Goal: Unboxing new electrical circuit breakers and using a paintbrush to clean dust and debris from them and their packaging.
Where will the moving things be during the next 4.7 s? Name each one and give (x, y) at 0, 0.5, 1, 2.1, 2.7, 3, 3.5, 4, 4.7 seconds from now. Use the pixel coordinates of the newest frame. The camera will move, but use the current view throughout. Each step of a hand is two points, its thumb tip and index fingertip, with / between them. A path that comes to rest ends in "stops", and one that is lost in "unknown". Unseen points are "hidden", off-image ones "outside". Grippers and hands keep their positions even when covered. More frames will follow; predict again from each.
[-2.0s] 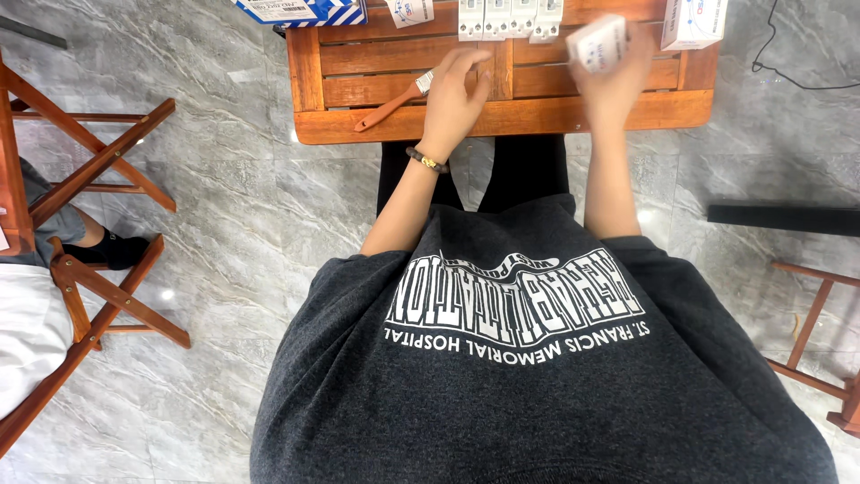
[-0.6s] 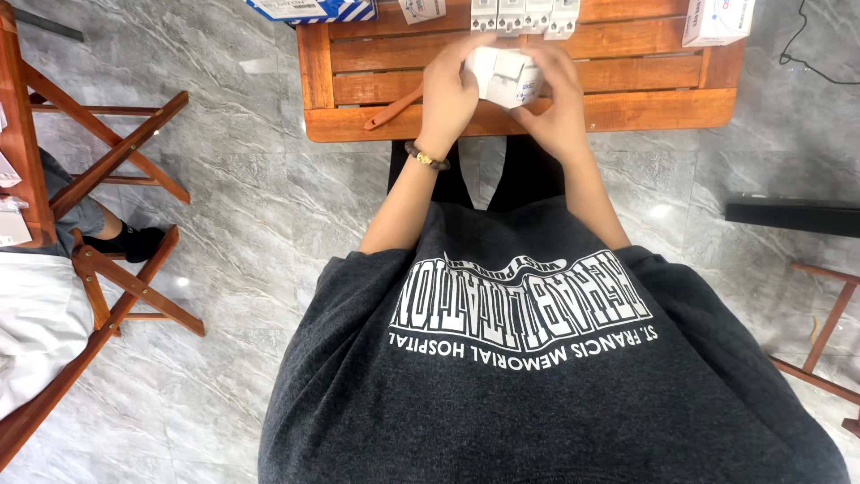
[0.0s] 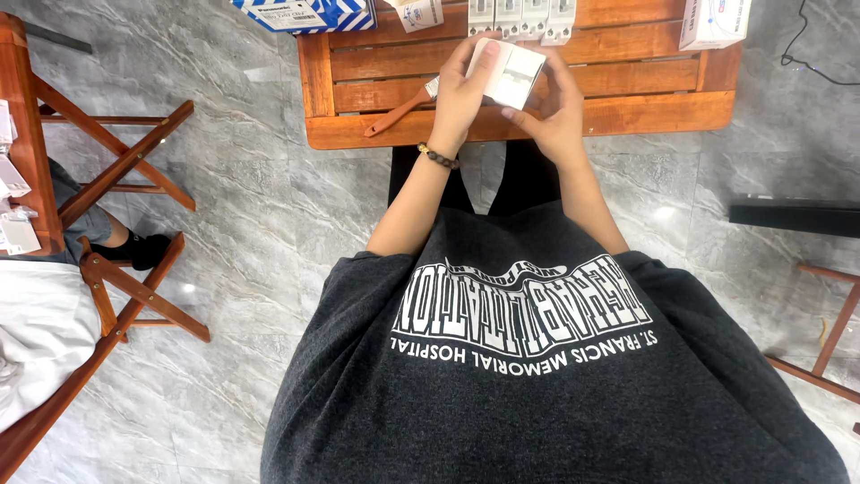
small white cardboard breaker box: (512, 74) (526, 70) (540, 53) (529, 76) (549, 58) (543, 57) (547, 56) (537, 49) (624, 49)
white circuit breaker: hidden hidden hidden hidden hidden hidden hidden (499, 44) (492, 67)
left hand: (495, 47)/(502, 32) (524, 94)/(516, 72) (505, 103)/(522, 80) (521, 79)/(509, 37) (506, 63)/(505, 32) (483, 41)/(514, 30) (481, 38)/(514, 30) (479, 36)/(514, 25) (480, 39)/(491, 34)
right hand: (501, 103)/(523, 46) (519, 96)/(541, 40) (531, 83)/(563, 26) (513, 88)/(530, 50) (546, 63)/(579, 29) (522, 69)/(564, 33) (523, 69)/(546, 44) (527, 64)/(552, 37) (651, 46)/(644, 40)

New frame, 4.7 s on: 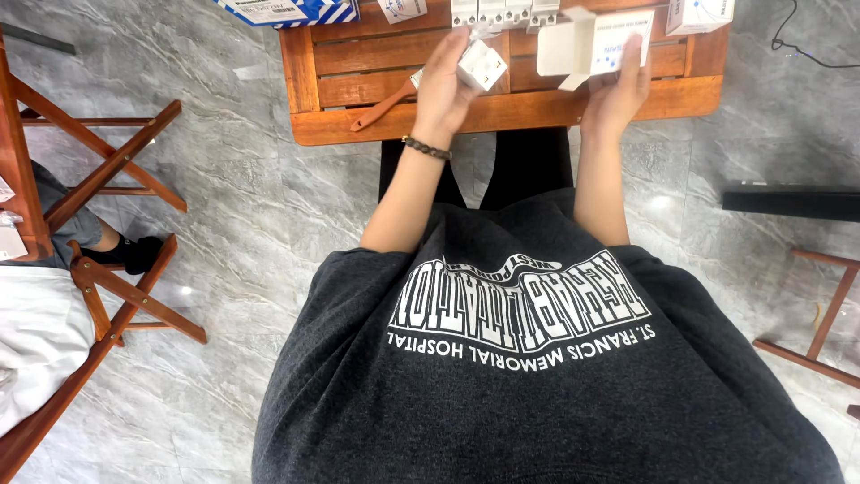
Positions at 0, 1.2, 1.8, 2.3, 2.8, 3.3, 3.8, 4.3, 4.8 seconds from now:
small white cardboard breaker box: (611, 43) (626, 53) (628, 62) (567, 40) (416, 40) (397, 20) (404, 31) stops
small white cardboard breaker box: (699, 15) (699, 15) (699, 15) (699, 15) (699, 15) (699, 15) (709, 12) (635, 41) (560, 91)
right hand: (638, 39)/(632, 34) (655, 54)/(650, 29) (674, 66)/(665, 42) (607, 67)/(586, 40) (556, 80)/(569, 59) (686, 58)/(725, 42) (673, 7)/outside (604, 51)/(673, 11) (551, 96)/(577, 53)

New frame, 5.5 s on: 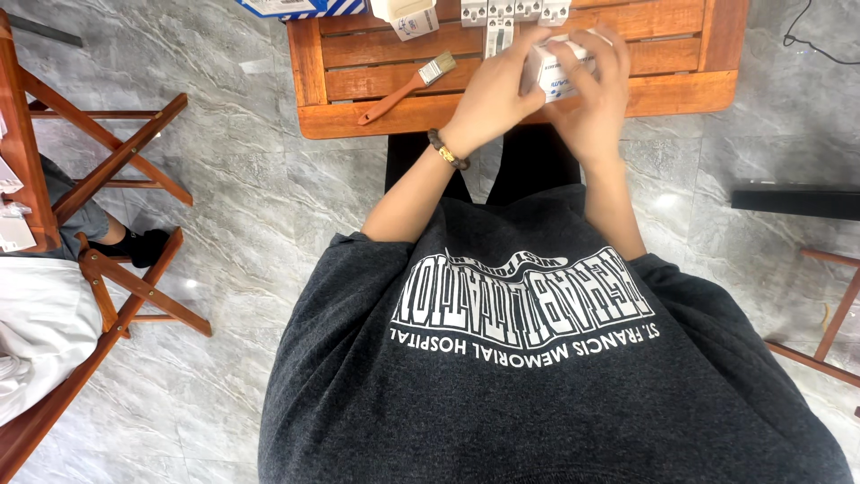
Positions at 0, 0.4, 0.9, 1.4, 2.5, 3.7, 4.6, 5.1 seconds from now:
small white cardboard breaker box: (564, 67) (567, 66) (568, 70) (562, 81) (576, 60) (569, 73) (612, 26) (667, 42)
left hand: (534, 90)/(551, 33) (534, 84)/(573, 35) (535, 68)/(556, 28) (541, 49)/(559, 30) (559, 83)/(569, 65) (518, 58)/(536, 45) (527, 40)/(542, 28) (549, 78)/(553, 31)
right hand: (542, 76)/(552, 46) (555, 80)/(560, 49) (537, 91)/(580, 44) (534, 111)/(571, 43) (555, 79)/(586, 32) (542, 97)/(593, 44) (595, 57)/outside (653, 65)/(706, 43)

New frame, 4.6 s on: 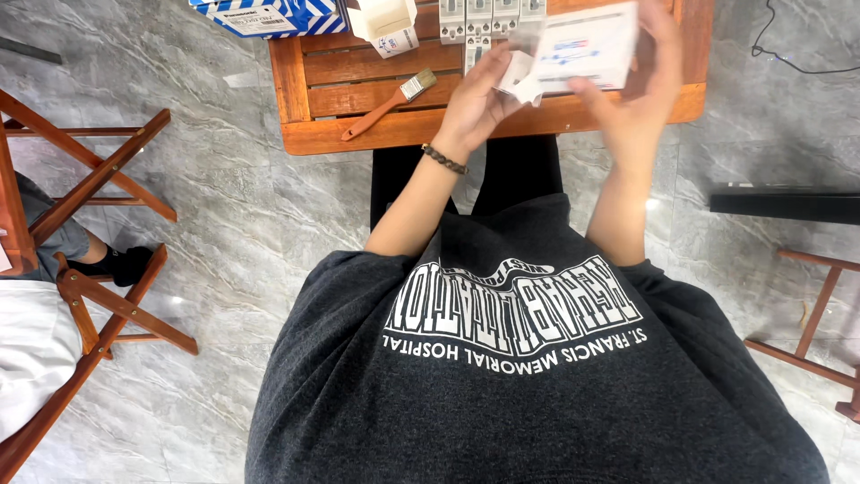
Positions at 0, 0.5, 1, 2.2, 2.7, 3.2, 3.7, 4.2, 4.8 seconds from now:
small white cardboard breaker box: (585, 48) (645, 56) (649, 54) (660, 50) (667, 52) (653, 56) (470, 32) (371, 72) (379, 62)
white circuit breaker: (520, 78) (531, 80) (536, 69) (538, 82) stops
left hand: (507, 57)/(522, 45) (530, 93)/(532, 48) (531, 85)/(550, 55) (509, 46)/(506, 51) (500, 35)/(504, 51) (533, 16)/(533, 17) (405, 83)/(402, 79) (388, 87)/(368, 59) (389, 79)/(372, 54)
right hand: (571, 74)/(638, 8) (628, 79)/(677, 58) (620, 77)/(656, 80) (619, 82)/(658, 64) (612, 84)/(660, 54) (599, 81)/(647, 52) (456, 26)/outside (406, 84)/(416, 42) (427, 73)/(425, 37)

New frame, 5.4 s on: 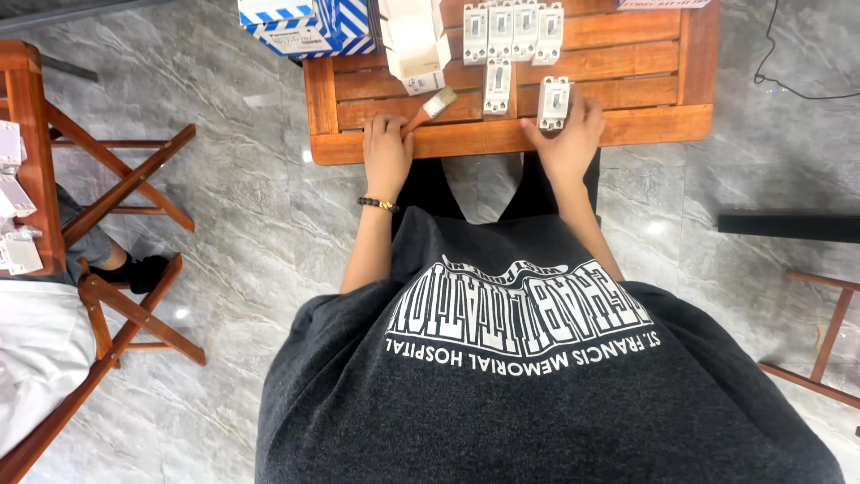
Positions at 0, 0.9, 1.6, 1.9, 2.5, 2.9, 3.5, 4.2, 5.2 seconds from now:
white circuit breaker: (554, 102) (541, 54) (522, 64) (519, 78) (516, 87) (511, 90) (520, 84) (532, 72) (537, 77)
paintbrush with orange handle: (415, 118) (435, 141) (470, 159) (475, 127) (485, 109) (467, 97) (482, 118) (484, 143) (454, 145)
left hand: (407, 135)/(406, 122) (385, 228)/(422, 142) (476, 160)/(477, 145) (493, 126)/(493, 118) (497, 107)/(504, 106) (466, 91)/(480, 95) (490, 117)/(501, 120) (500, 126)/(494, 141) (461, 128)/(470, 133)
right hand: (524, 119)/(575, 91) (557, 54)/(546, 46) (542, 47)/(507, 49) (542, 58)/(520, 51) (535, 67)/(527, 56) (532, 70)/(512, 65) (541, 63)/(521, 59) (550, 56)/(515, 56) (568, 52)/(522, 52)

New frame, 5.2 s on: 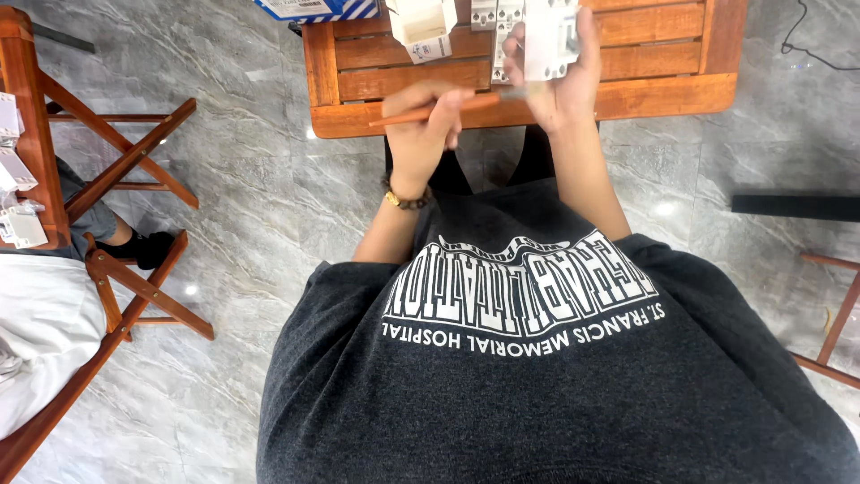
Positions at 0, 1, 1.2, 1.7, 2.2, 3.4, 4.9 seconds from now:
paintbrush with orange handle: (457, 106) (481, 92) (482, 97) (446, 54) (476, 69) (478, 94) (507, 110)
left hand: (466, 93)/(476, 98) (496, 92)/(483, 126) (494, 91)/(502, 94) (439, 45)/(461, 41) (479, 72)/(500, 77) (481, 78)/(482, 107) (518, 107)/(519, 108)
right hand: (584, 9)/(534, 10) (574, 13)/(528, 11) (574, 12)/(527, 10) (565, 23)/(533, 19) (567, 18)/(533, 17) (575, 16)/(532, 20) (585, 14)/(528, 35)

